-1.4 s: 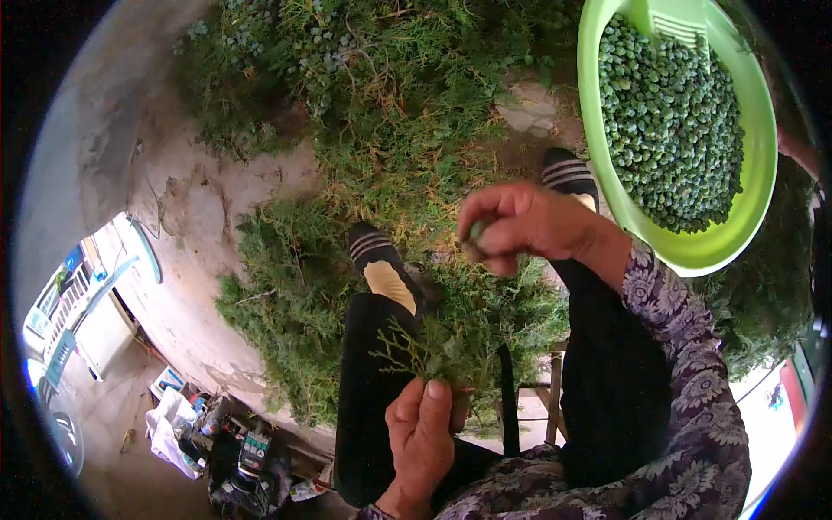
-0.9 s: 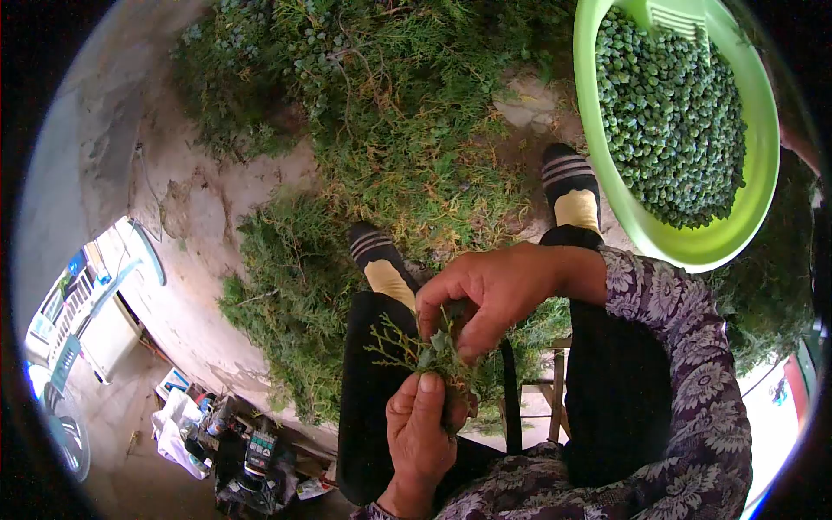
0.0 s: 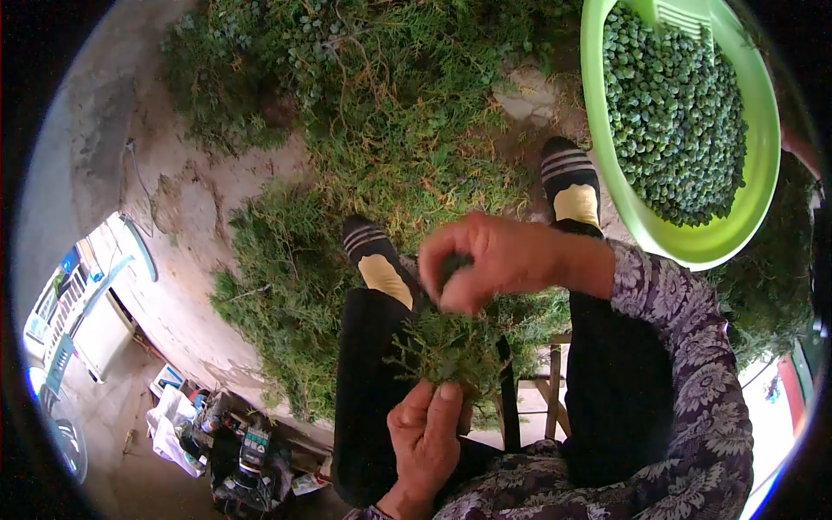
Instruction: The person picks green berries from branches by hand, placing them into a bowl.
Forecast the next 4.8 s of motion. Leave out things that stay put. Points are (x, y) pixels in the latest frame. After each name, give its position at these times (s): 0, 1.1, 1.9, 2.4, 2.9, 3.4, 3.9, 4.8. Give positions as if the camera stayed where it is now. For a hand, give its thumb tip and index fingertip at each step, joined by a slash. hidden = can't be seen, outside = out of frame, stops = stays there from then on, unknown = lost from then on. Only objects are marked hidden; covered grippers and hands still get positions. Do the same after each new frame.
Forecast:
small cypress sprig: (439, 354) (460, 353) hidden hidden hidden hidden hidden hidden
handful of green berries: (454, 266) (482, 333) hidden hidden hidden hidden hidden hidden
large leafy cypress branch: (368, 81) (368, 81) (368, 81) (368, 81) (351, 36) (51, 307) (149, 471) (125, 439)
left hand: (447, 381)/(459, 400) (477, 371)/(488, 382) (502, 391)/(486, 346) (508, 404)/(497, 357) (512, 421)/(506, 381) outside/(214, 489) outside/(149, 438) (157, 462)/(136, 435)
right hand: (455, 317)/(438, 310) (493, 364)/(480, 348) (680, 112)/(688, 82) (358, 118)/(357, 80) (368, 87)/(373, 61) outside outside outside

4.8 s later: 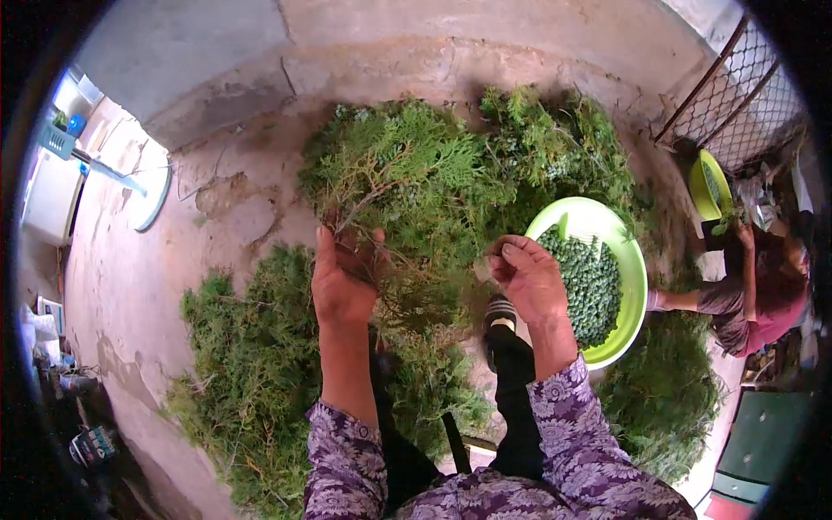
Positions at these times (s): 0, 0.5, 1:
large leafy cypress branch: (397, 201) (435, 203) (440, 192)
left hand: (320, 231)/(342, 211) (360, 231)/(383, 217) (462, 268)/(453, 244)
right hand: (508, 249)/(500, 239) (418, 329)/(415, 289) (453, 274)/(451, 255)

